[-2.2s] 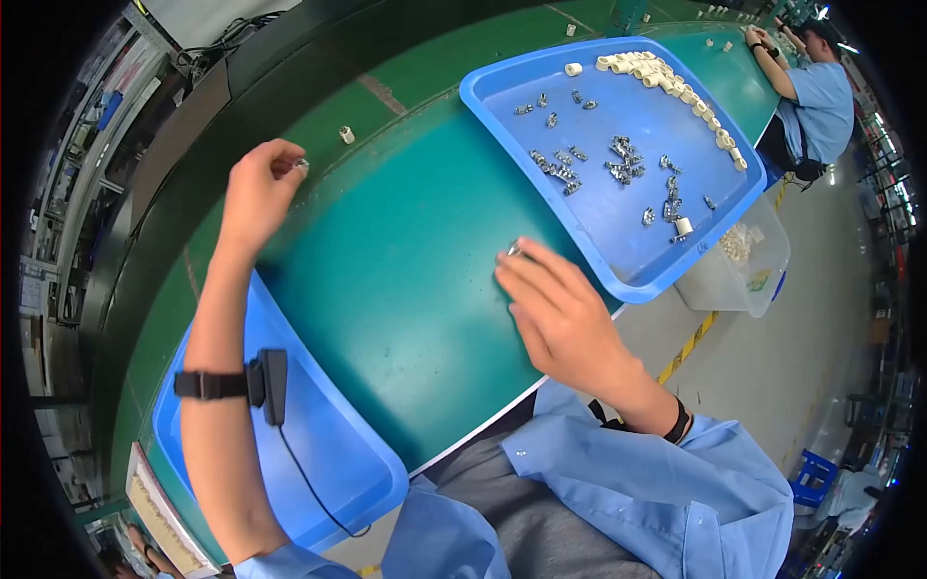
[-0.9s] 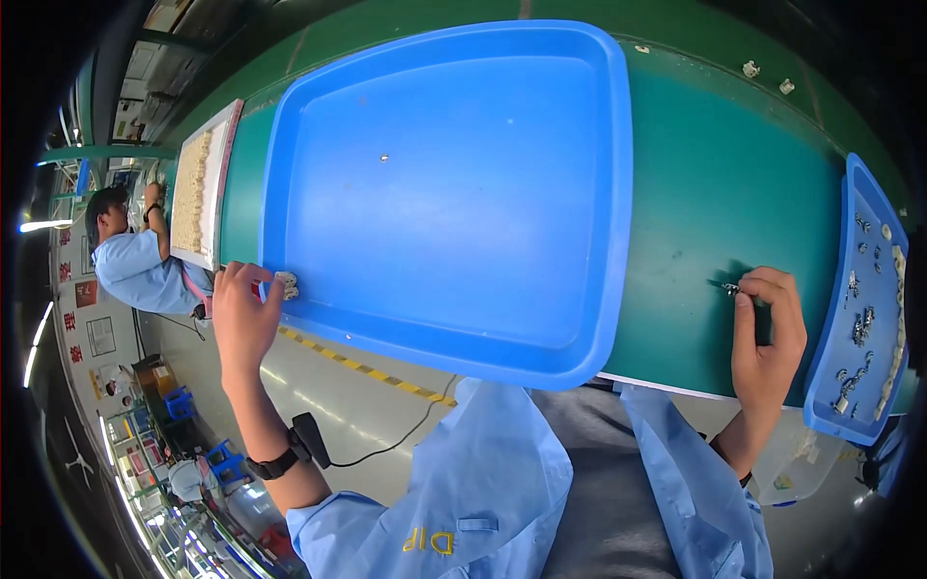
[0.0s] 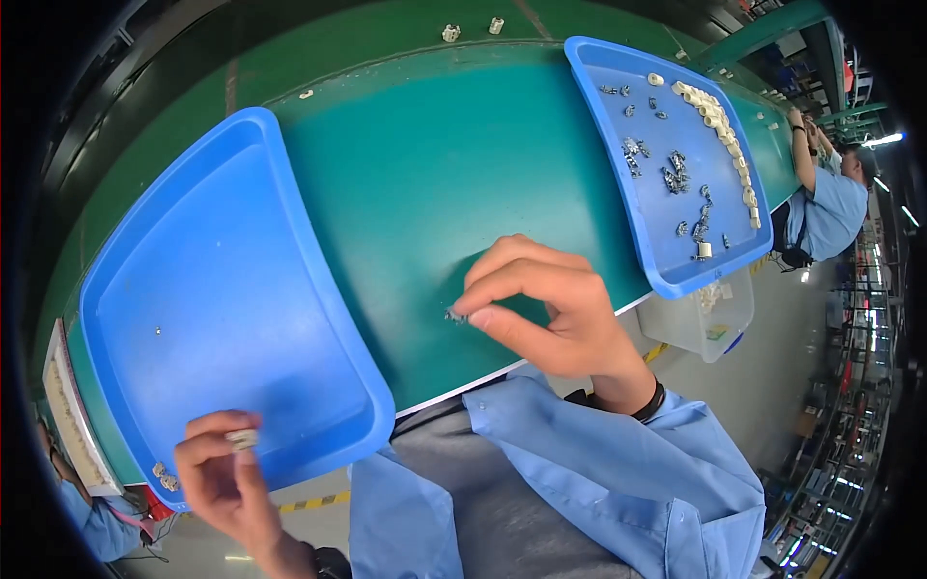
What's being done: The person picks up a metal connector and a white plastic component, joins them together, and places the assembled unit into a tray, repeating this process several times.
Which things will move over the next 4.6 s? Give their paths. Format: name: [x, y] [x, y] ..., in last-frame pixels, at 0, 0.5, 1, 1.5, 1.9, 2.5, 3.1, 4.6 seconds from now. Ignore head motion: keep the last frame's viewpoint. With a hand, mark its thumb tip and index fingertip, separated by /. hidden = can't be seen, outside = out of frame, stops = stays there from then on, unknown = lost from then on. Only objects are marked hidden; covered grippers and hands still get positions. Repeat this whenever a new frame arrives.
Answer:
small metal connector: [455, 314] [384, 432] hidden hidden hidden hidden hidden hidden
white plastic component: [243, 439] [376, 429] [378, 430] [401, 268] [451, 77] [485, 32] [678, 54] [678, 54]
bunch of metal connectors: [633, 153] [633, 153] [633, 153] [633, 153] [633, 153] [633, 153] [612, 133] hidden
left hand: [238, 443]/[228, 443] [369, 440]/[349, 412] [374, 443]/[357, 405] [384, 435]/[369, 401] [346, 139]/[348, 117] [448, 43]/[446, 30] [452, 58]/[459, 31] [401, 263]/[401, 254]
right hand: [477, 313]/[463, 306] [424, 426]/[409, 433] [418, 428]/[402, 438] [416, 438]/[381, 432] [509, 335]/[494, 303] [663, 222]/[690, 151] [592, 147]/[623, 73] [592, 120]/[586, 83]

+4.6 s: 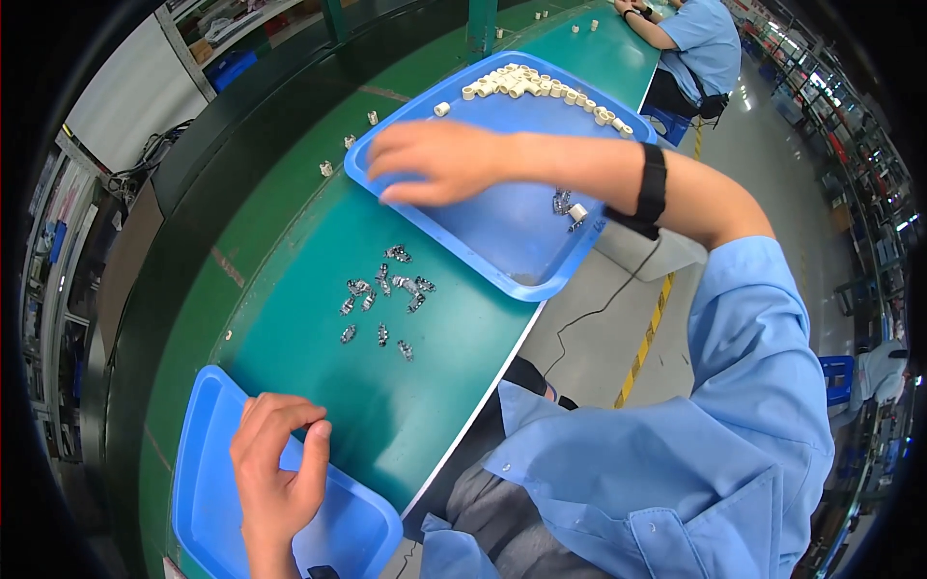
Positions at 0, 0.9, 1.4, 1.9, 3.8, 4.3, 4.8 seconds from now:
bunch of metal connectors: hidden [430, 199] [439, 184] [372, 187] [411, 285] stops
few metal connectors: hidden hidden hidden hidden [438, 190] [440, 190] [420, 180]
right hand: [399, 210]/[378, 182] [425, 214]/[418, 197] [431, 193]/[451, 182] [368, 209]/[397, 194] [444, 201]/[434, 190] [453, 195]/[436, 195] [430, 196]/[417, 194]

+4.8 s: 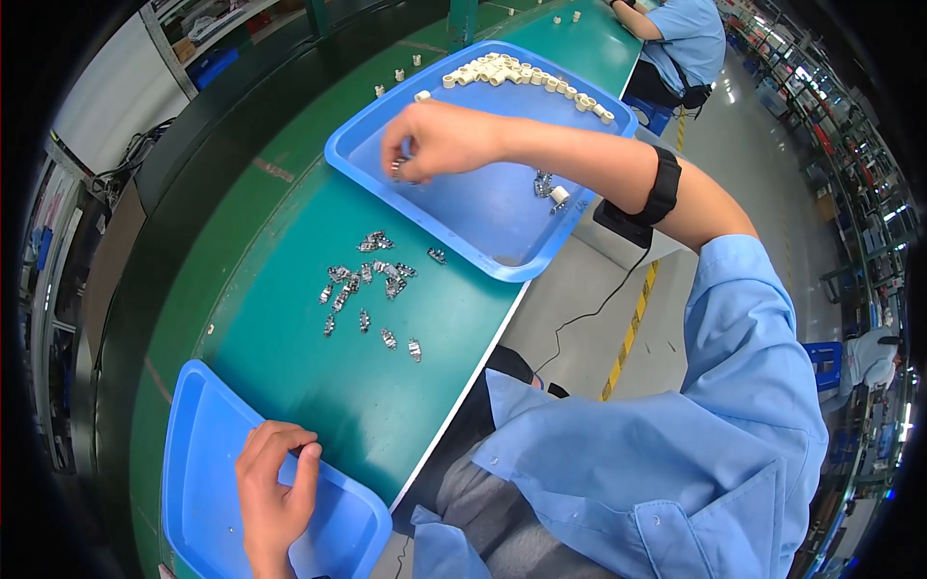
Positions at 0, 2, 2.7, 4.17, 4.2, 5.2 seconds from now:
small metal connector: hidden [526, 185] [500, 158] hidden hidden hidden
left hand: [311, 450]/[308, 446] [327, 451]/[324, 447] [428, 417]/[432, 377] [383, 351]/[382, 330] [385, 348]/[384, 322] outside/[223, 573]
right hand: [408, 182]/[394, 181] [485, 171]/[478, 144] [504, 181]/[493, 175] [551, 174]/[557, 150] [552, 180]/[559, 155] [403, 295]/[402, 288]

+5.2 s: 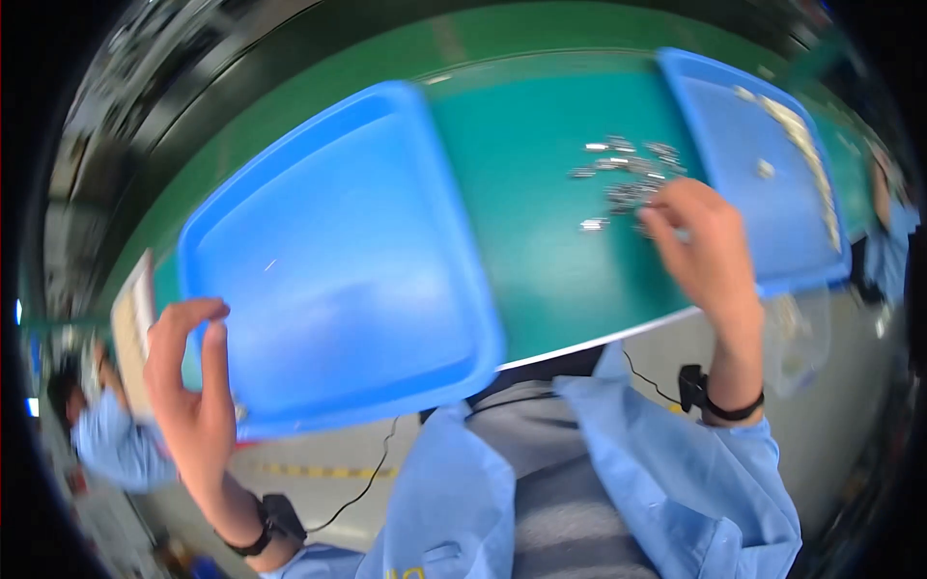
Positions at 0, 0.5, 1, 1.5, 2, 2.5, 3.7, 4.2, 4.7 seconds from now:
white plastic component: hidden [239, 420] [222, 425] [271, 387] [433, 357] [448, 359] [464, 366] [420, 313] [381, 264]
small metal connector: hidden [589, 228] [536, 248] [536, 259] [531, 306] [470, 342] hidden hidden hidden
left hand: [217, 334]/[215, 313] [219, 411]/[212, 406] [213, 410]/[207, 407] [266, 383]/[266, 376] [446, 360]/[436, 329] [454, 366]/[433, 328] [477, 377]/[460, 340] [449, 371]/[422, 328] [369, 276]/[365, 239]
right hand: [652, 212]/[658, 206] [604, 226]/[603, 217] [581, 260]/[568, 241] [550, 268]/[545, 255] [539, 311]/[521, 294] [493, 346]/[490, 329] [489, 360]/[502, 344] [468, 383]/[442, 347] [610, 243]/[606, 219]

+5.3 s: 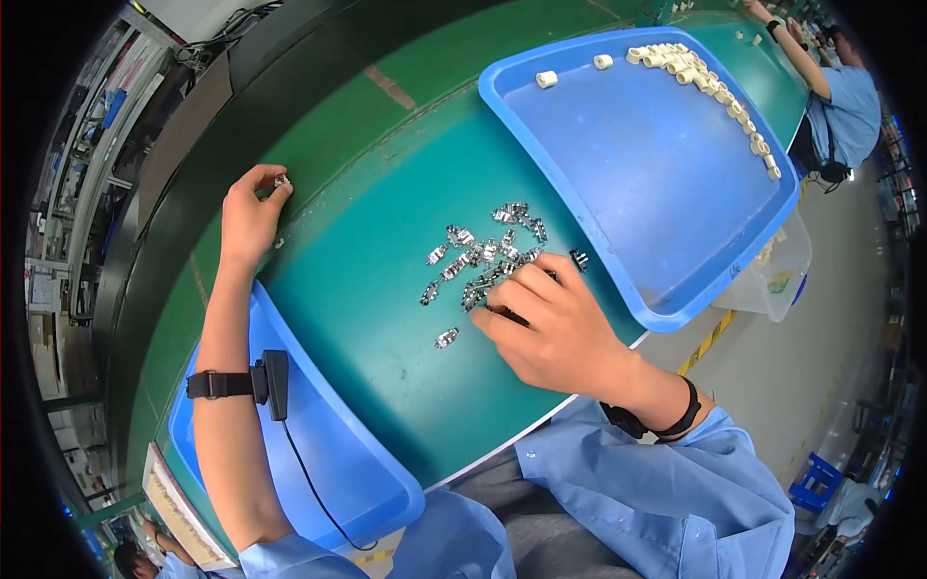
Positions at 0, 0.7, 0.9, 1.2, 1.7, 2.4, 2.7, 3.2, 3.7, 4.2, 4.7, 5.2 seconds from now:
white plastic component: [281, 181] [321, 147] [321, 147] [321, 147] [321, 147] [321, 147] [321, 147] [321, 147] hidden hidden hidden hidden
white plastic component: [274, 550] [274, 550] [274, 550] [280, 547] [273, 544] [265, 541] [279, 530] [316, 501] [352, 507] [405, 504] [422, 507] [427, 508]
small metal connector: hidden hidden hidden hidden [489, 317] [470, 351] [461, 371] [444, 408] [425, 448] [389, 516] [396, 526] [409, 521]
left hand: [283, 185]/[279, 168] [152, 302]/[145, 270] [198, 489]/[196, 477] [281, 552]/[270, 548] [276, 551]/[271, 543] [278, 547]/[272, 546] [274, 548]/[267, 544] [314, 505]/[308, 498] [359, 501]/[342, 485] [416, 501]/[389, 476] [428, 513]/[412, 480] [437, 516]/[427, 482]
right hand: [506, 324]/[497, 324] [533, 330]/[524, 321] [529, 323]/[515, 313] [533, 292]/[515, 292] [509, 312]/[497, 307] [492, 350]/[483, 352] [485, 366]/[461, 366] [484, 373]/[468, 367] [441, 450]/[430, 445] [410, 504]/[403, 503] [420, 515]/[430, 513] [442, 518]/[458, 507]

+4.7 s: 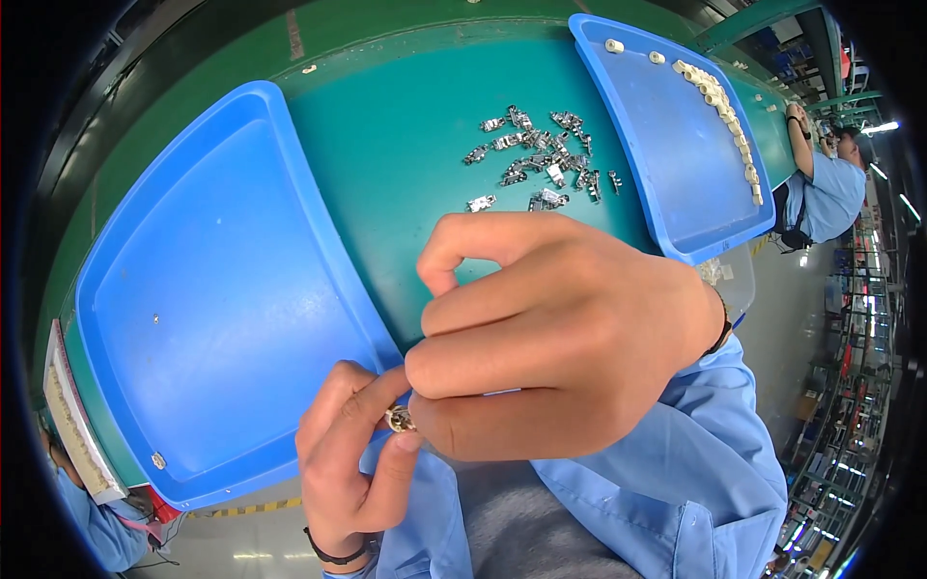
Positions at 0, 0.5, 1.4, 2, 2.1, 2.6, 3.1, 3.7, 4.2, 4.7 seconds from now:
white plastic component: [398, 420] [414, 418] [432, 441] [426, 440] [427, 432] [430, 443] [430, 440] [269, 191] [229, 79] [244, 63]
small metal connector: [407, 421] [426, 414] hidden hidden [468, 439] [451, 439] hidden hidden hidden hidden
left hand: [418, 424]/[406, 370] [430, 429]/[424, 375] [454, 454]/[440, 417] [449, 452]/[431, 420] [447, 451]/[432, 420] [448, 456]/[437, 427] [452, 455]/[447, 423] [345, 351]/[352, 321] [224, 90]/[220, 88] [118, 173]/[115, 141]
right hand: [450, 402]/[471, 395] [482, 408]/[508, 390] [508, 425]/[524, 402] [506, 423]/[543, 395] [511, 433]/[553, 399] [507, 425]/[528, 399] [512, 426]/[527, 402] [448, 333]/[396, 318] [528, 214]/[519, 192] [548, 204]/[546, 196]

